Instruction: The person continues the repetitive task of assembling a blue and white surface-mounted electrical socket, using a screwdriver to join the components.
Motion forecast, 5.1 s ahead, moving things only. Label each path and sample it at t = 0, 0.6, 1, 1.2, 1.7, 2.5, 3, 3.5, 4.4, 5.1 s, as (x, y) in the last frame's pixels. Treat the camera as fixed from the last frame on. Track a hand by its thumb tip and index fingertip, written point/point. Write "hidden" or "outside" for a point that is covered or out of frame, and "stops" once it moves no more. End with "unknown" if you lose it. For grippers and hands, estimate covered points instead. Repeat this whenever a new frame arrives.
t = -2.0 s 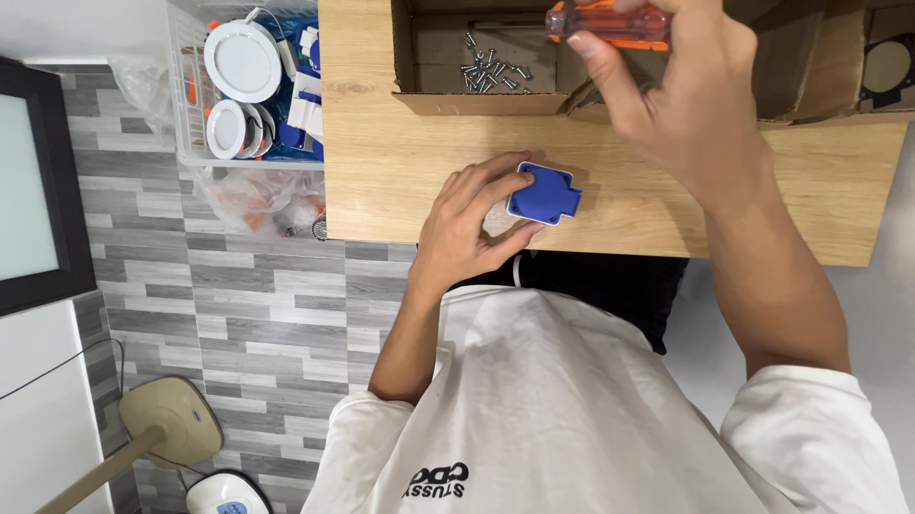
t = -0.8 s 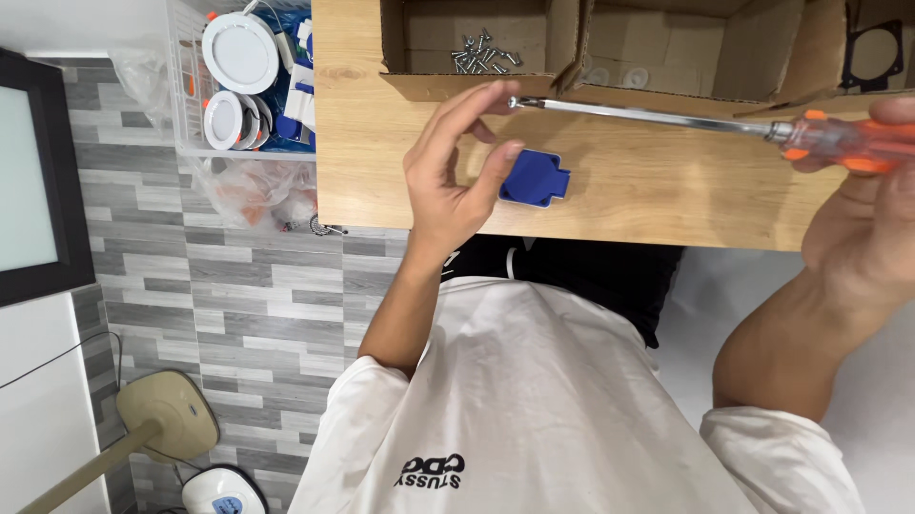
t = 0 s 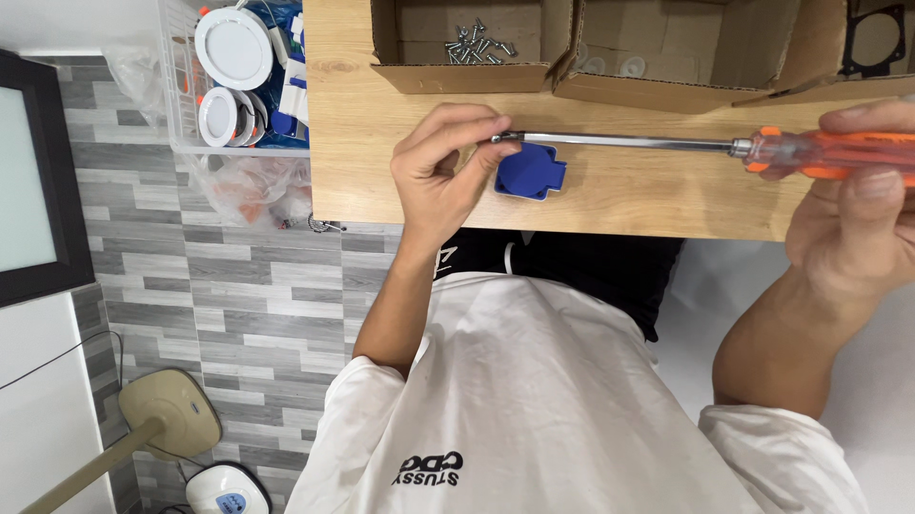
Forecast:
orange-handled screwdriver: (746, 148) (738, 161) (730, 163) (737, 165) (708, 108) (631, 96) (642, 94) (630, 110) (641, 119) (618, 94)
small silver screw: (499, 138) (500, 145) (501, 148) (514, 153) (565, 154) (561, 154) (557, 154) (555, 154) (554, 154) (562, 154)
left hand: (517, 151)/(509, 132) (513, 155)/(504, 136) (513, 157)/(514, 141) (533, 168)/(531, 150) (579, 221)/(564, 136) (578, 213)/(565, 156) stops
right hand: (885, 173)/(834, 141) (863, 189)/(827, 128) (838, 202)/(814, 153) (862, 189)/(819, 134) (762, 118)/(740, 41) (616, 106)/(641, 106) (575, 106)/(738, 121) (625, 138)/(638, 79) (656, 148)/(625, 108) (643, 131)/(604, 9)

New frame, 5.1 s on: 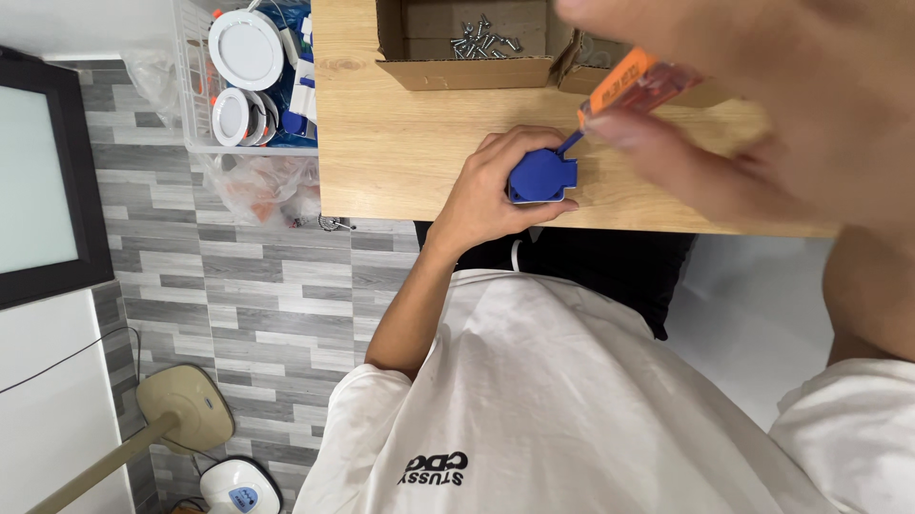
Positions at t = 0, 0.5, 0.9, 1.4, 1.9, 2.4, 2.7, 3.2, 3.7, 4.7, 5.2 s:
orange-handled screwdriver: (612, 94) (632, 106) (620, 106) (636, 104) (635, 120) (632, 121) (641, 123) (612, 118) (633, 126) (779, 122) (609, 21)
left hand: (579, 215)/(561, 156) (581, 216)/(567, 156) (579, 215)/(568, 155) (581, 217)/(566, 156) (580, 216)/(568, 156) (580, 215)/(568, 156) (580, 215)/(568, 155) (581, 215)/(568, 154) (580, 217)/(566, 157) (582, 209)/(562, 155) (583, 197)/(564, 152)
right hand: (638, 130)/(596, 11) (602, 134)/(626, 23) (640, 121)/(608, 100) (586, 142)/(624, 16) (654, 153)/(617, 94) (579, 168)/(636, 72) (628, 100)/(602, 115) (597, 155)/(611, 41) (627, 152)/(630, 107) (805, 196)/(778, 151) (650, 40)/(731, 20)

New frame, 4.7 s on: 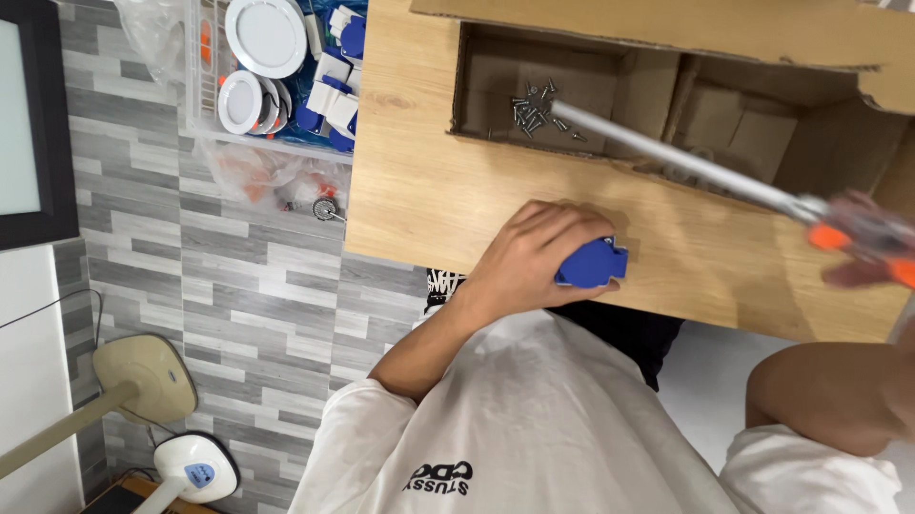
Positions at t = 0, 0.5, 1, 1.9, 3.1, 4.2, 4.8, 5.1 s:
orange-handled screwdriver: (803, 211) (698, 138) (780, 166) (730, 295) (718, 319) (796, 328) (763, 353) (760, 320)
small silver screw: (609, 241) (613, 241) (612, 239) (603, 248) (603, 248) hidden (590, 256) (586, 258)
small silver screw: hidden (551, 77) (576, 69) (550, 235) (545, 255) (632, 295) (649, 313) (640, 290)
left hand: (622, 294)/(612, 241) (626, 285)/(615, 238) (623, 327)/(618, 237) (562, 281)/(567, 245) (547, 272)/(552, 267) (610, 313)/(613, 268) (623, 337)/(626, 250) (624, 333)/(629, 253)
right hand: (815, 287)/(797, 238) (740, 170)/(834, 180) (869, 218)/(864, 178) (815, 336)/(833, 334) (773, 367)/(826, 379) (888, 377)/(883, 307) (787, 382)/outside (709, 321)/(864, 316)

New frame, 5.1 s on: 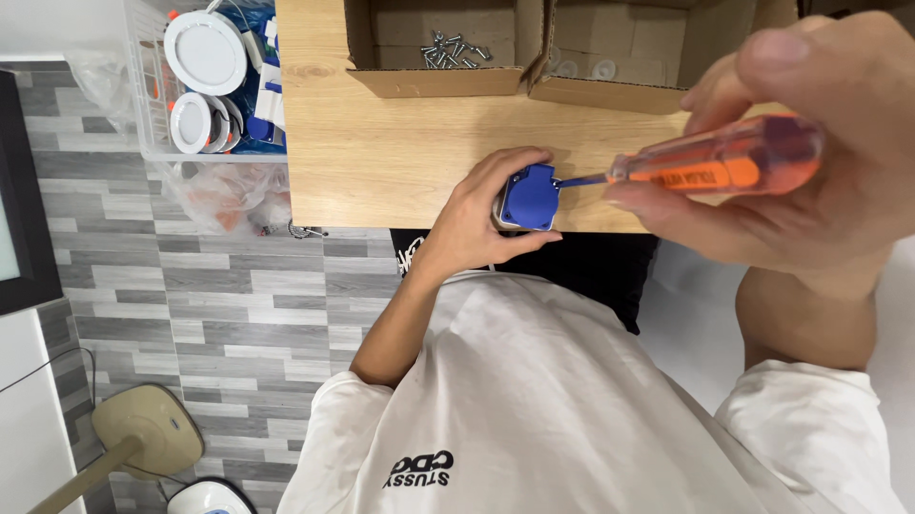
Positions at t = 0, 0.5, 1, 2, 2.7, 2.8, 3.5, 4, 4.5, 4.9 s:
orange-handled screwdriver: (652, 168) (647, 175) (646, 168) (645, 174) (646, 169) (642, 173) (647, 182) (644, 186) (637, 184) (636, 196)
right hand: (611, 185)/(735, 135) (694, 187)/(648, 131) (591, 194)/(704, 107) (601, 211)/(679, 114) (608, 202)/(708, 153) (587, 216)/(700, 133) (630, 224)/(648, 153) (690, 199)/(658, 170) (573, 216)/(660, 131) (682, 197)/(636, 174)

